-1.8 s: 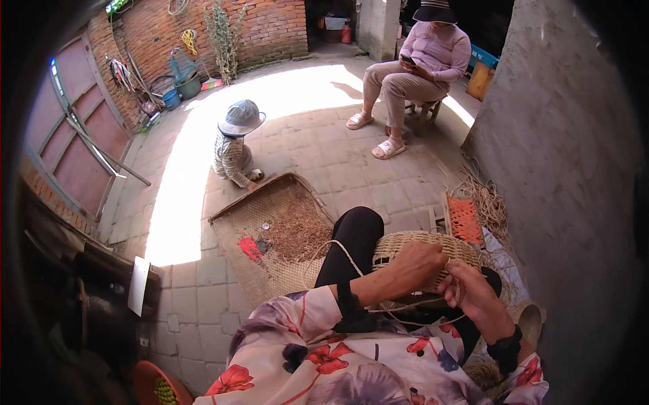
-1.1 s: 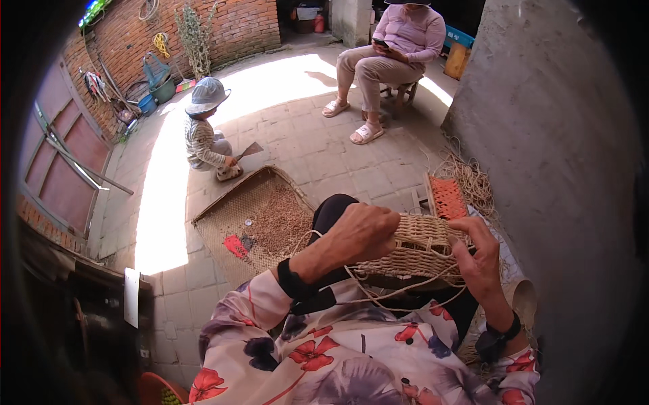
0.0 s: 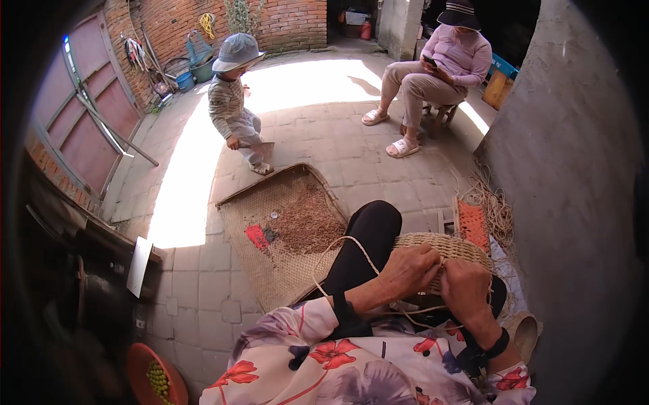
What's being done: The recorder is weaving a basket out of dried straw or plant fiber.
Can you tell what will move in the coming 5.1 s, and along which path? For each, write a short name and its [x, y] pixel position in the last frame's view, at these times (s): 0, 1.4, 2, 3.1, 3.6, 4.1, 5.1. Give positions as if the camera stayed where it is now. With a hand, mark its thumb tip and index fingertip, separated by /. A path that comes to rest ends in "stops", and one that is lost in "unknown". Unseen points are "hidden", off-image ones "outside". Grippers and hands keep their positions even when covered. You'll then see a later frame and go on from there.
woven straw basket: [442, 259] [449, 265] [450, 266] [444, 262] [445, 269] [436, 267] [428, 265]
long twisted straw cord: [367, 257] [370, 253] [372, 258] [399, 292] [375, 252] [350, 237] [516, 296]
left hand: [435, 268]/[433, 263] [435, 284]/[445, 271] [432, 285]/[443, 269] [439, 264]/[437, 260] [429, 277]/[433, 271] [298, 198]/[299, 202] [416, 261]/[406, 258]
right hand: [445, 274]/[449, 273] [450, 291]/[447, 281] [449, 281]/[441, 276] [457, 274]/[452, 269] outside unknown

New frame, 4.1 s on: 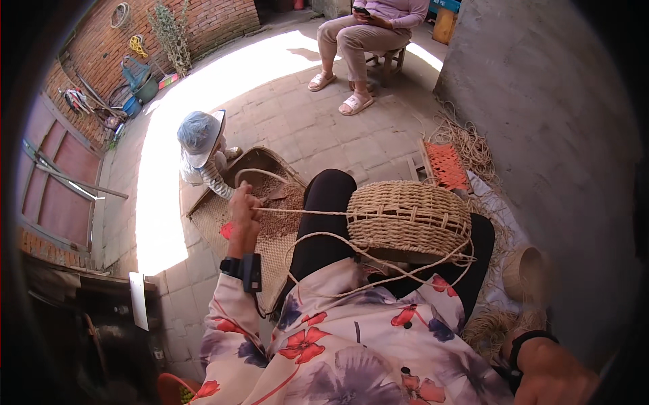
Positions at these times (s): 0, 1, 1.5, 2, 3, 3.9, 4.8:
woven straw basket: [409, 220] [402, 218] [406, 218] [395, 219] [399, 220] [409, 222] [391, 219]
long twisted straw cord: [309, 212] [504, 234] [309, 218] [508, 232] [466, 234] [470, 236] [421, 216]
left hand: [246, 190]/[248, 193] [375, 222]/[364, 221] [218, 216]/[210, 212] [348, 231]/[342, 228] [353, 227]/[348, 218] [342, 223]/[342, 222] [380, 227]/[380, 216]

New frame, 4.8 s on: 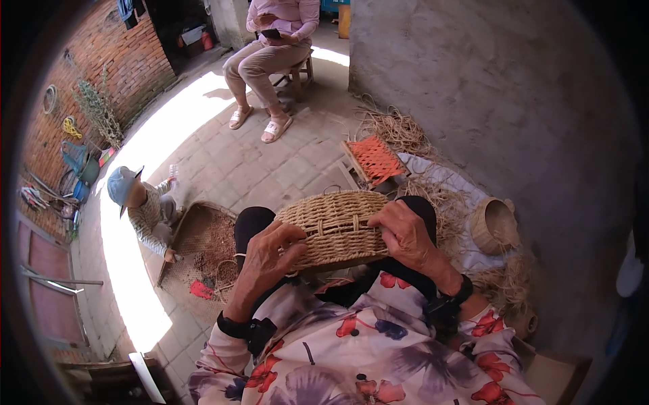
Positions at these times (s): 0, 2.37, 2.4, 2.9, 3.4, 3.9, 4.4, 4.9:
woven straw basket: [335, 229] [327, 221] [328, 222] [328, 224] [319, 236] [324, 236] [328, 238] [311, 252]
long twisted straw cord: [340, 224] [322, 291] [322, 289] [339, 267] [348, 278] [364, 258] [361, 270] [321, 292]
left hand: [302, 248]/[299, 237] [318, 233]/[321, 220] [318, 232]/[321, 220] [323, 233]/[324, 227] [338, 237]/[341, 231] [353, 229]/[348, 228] [352, 230]/[349, 223] [321, 233]/[317, 226]
right hand: [387, 230]/[379, 224] [344, 219]/[336, 216] [343, 217]/[336, 214] [341, 219]/[337, 212] [359, 228]/[357, 220] [374, 216]/[364, 207] [383, 205]/[381, 194] [330, 215]/[317, 209]

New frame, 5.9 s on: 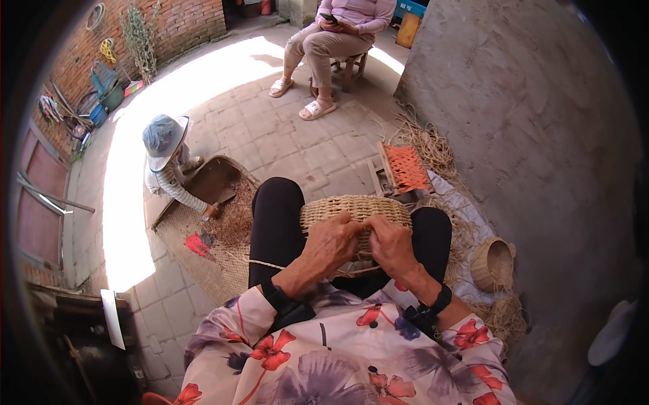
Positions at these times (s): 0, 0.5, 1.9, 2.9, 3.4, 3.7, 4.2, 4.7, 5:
long twisted straw cord: [357, 271] [357, 269] [346, 280] [359, 281] [356, 279] [350, 281] [349, 282] [355, 282] [362, 282]
left hand: [356, 236]/[360, 231] [353, 233]/[355, 229] [292, 218]/[297, 204] [348, 238]/[349, 235] [351, 242]/[356, 234] [349, 242]/[357, 232] [357, 232]/[358, 228] [351, 232]/[347, 224] [343, 223]/[341, 218]
right hand: [373, 233]/[370, 227] [374, 230]/[372, 215] [399, 211]/[403, 197] [382, 240]/[381, 239] [372, 241]/[368, 235] [364, 244]/[361, 220] [375, 226]/[375, 212] [399, 224]/[405, 199] [421, 233]/[427, 220]

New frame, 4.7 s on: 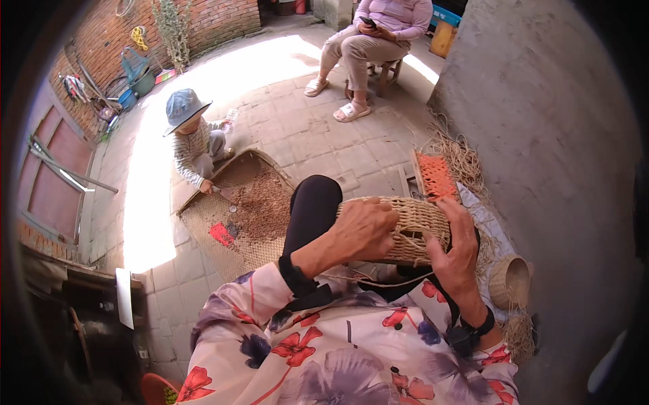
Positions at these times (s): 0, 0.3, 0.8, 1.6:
long twisted straw cord: [383, 285] [390, 284] [383, 269] [457, 248]
left hand: [385, 234]/[382, 227] [379, 225]/[377, 220] [347, 220]/[354, 218] [351, 240]/[343, 236]
right hand: [432, 230]/[440, 206] [449, 242]/[456, 230] [453, 250]/[456, 242] [487, 240]/[493, 230]

